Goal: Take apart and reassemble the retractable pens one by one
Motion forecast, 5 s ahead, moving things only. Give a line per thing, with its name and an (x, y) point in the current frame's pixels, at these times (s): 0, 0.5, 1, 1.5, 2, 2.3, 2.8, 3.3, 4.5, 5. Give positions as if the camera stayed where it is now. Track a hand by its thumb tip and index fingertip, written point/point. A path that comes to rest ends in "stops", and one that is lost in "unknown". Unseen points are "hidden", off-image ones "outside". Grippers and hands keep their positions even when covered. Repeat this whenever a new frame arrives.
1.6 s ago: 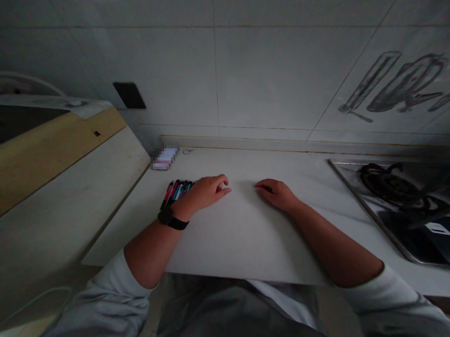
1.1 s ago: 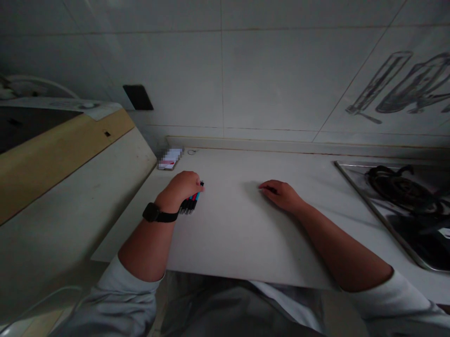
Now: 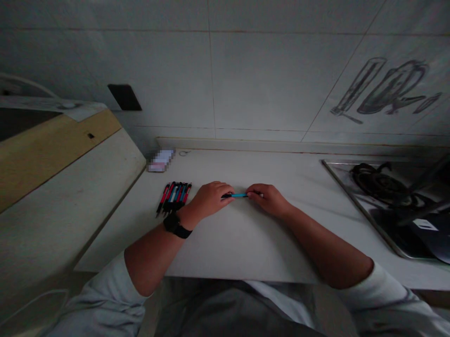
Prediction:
blue pen barrel with black clip: (242, 196) (246, 194) (246, 194) (246, 195) (246, 194) (245, 194) (245, 194) (245, 195) (251, 192) (253, 191)

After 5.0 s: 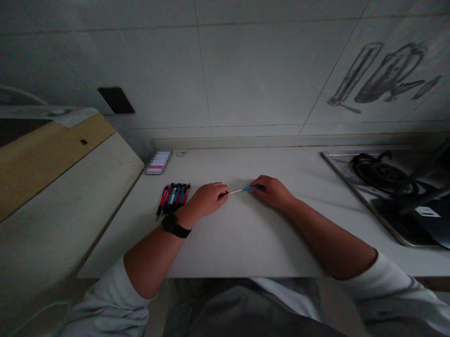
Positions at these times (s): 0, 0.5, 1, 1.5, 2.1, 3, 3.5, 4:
blue pen barrel with black clip: (252, 188) (265, 179) (267, 180) (265, 181) (278, 178) (268, 182) (268, 182) hidden
right hand: (253, 190)/(250, 189) (267, 181)/(261, 180) (271, 180)/(265, 180) (270, 180)/(263, 180) (281, 179)/(275, 178) (263, 182)/(256, 184) stops

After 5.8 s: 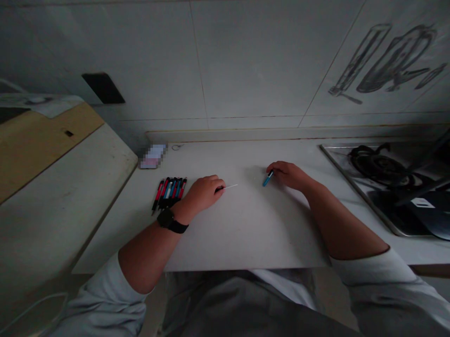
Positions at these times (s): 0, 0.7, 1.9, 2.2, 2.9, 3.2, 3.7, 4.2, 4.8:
blue pen barrel with black clip: (269, 178) (255, 176) (258, 173) stops
thin white ink refill: (230, 186) (230, 186) (230, 186) (230, 185) (238, 180) (238, 180) (242, 172) (273, 150) (244, 170)
left hand: (223, 191)/(223, 192) (223, 191)/(222, 192) (223, 191)/(223, 192) (225, 190)/(224, 191) (224, 187)/(225, 184) (224, 184)/(225, 184) (220, 181)/(221, 183) (220, 185)/(221, 187) (221, 186)/(222, 188)
right hand: (274, 170)/(266, 172) (253, 181)/(254, 173) (252, 175)/(252, 173) (249, 175)/(247, 171) (251, 178)/(248, 180) (251, 178)/(247, 180) (255, 171)/(256, 171) (273, 146)/(274, 150) (243, 156)/(247, 161)

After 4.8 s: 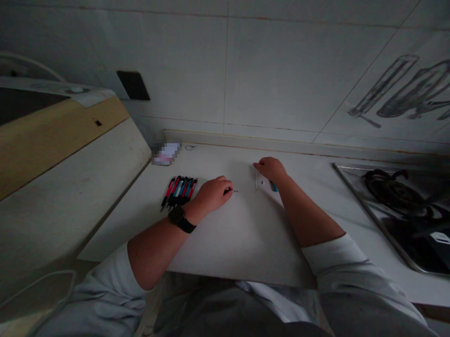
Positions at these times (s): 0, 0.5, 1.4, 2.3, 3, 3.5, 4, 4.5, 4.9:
black pen grip section: (228, 191) (227, 185) (227, 186) (234, 194) (244, 190) (244, 190) (244, 188) (244, 190) (250, 182)
small pen spring: (236, 192) (236, 183) (243, 182) hidden (244, 181) stops
silver pen tip cone: hidden hidden hidden (227, 194) (237, 188) (238, 188) (237, 187) (238, 189) (228, 180)
left hand: (231, 191)/(231, 193) (230, 186)/(231, 187) (233, 189)/(234, 186) (240, 198)/(236, 191) (237, 190)/(237, 190) (236, 187)/(236, 193) (238, 187)/(233, 195) (238, 189)/(234, 196) (227, 178)/(227, 184)
right hand: (254, 165)/(258, 170) (244, 171)/(244, 174) (248, 179)/(243, 181) (241, 193)/(241, 197) (249, 191)/(248, 197) (247, 188)/(247, 199) (248, 190)/(245, 191) (247, 192)/(248, 195) (252, 187)/(255, 184)

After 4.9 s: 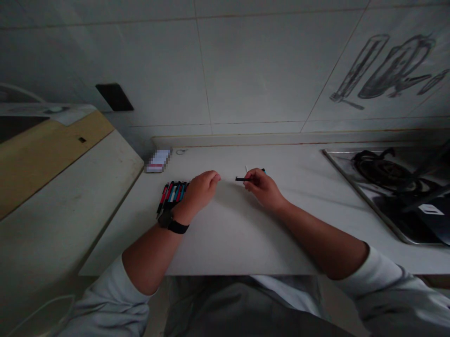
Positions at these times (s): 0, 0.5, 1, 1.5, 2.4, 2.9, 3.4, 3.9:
black pen grip section: (241, 179) (240, 181) (240, 181) (244, 173) (226, 175) stops
silver pen tip cone: (220, 179) (210, 178) (216, 178) stops
left hand: (218, 177)/(219, 183) (206, 179)/(211, 180) (210, 181)/(216, 183) (212, 179)/(217, 174) (213, 181)/(210, 177) (215, 181)/(213, 181) (232, 194)/(222, 202) (232, 200)/(224, 205)
right hand: (243, 183)/(246, 180) (243, 182)/(243, 180) (243, 182)/(243, 179) (248, 172)/(246, 169) (226, 179)/(225, 172) (227, 175)/(223, 165) (253, 166)/(250, 165) (245, 203)/(250, 207)

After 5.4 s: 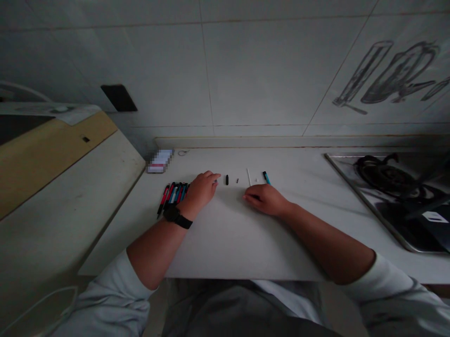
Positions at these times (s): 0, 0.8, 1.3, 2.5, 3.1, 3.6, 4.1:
black pen grip section: (227, 180) (228, 180) (235, 178) (240, 188) stops
silver pen tip cone: (215, 182) (218, 184) (224, 180) (231, 187) stops
left hand: (216, 183)/(221, 177) (219, 186)/(221, 188) (223, 182)/(224, 180) (231, 189)/(231, 187) stops
right hand: (244, 198)/(247, 204) (231, 182)/(225, 180) (235, 180)/(234, 179) (243, 191)/(239, 188) stops

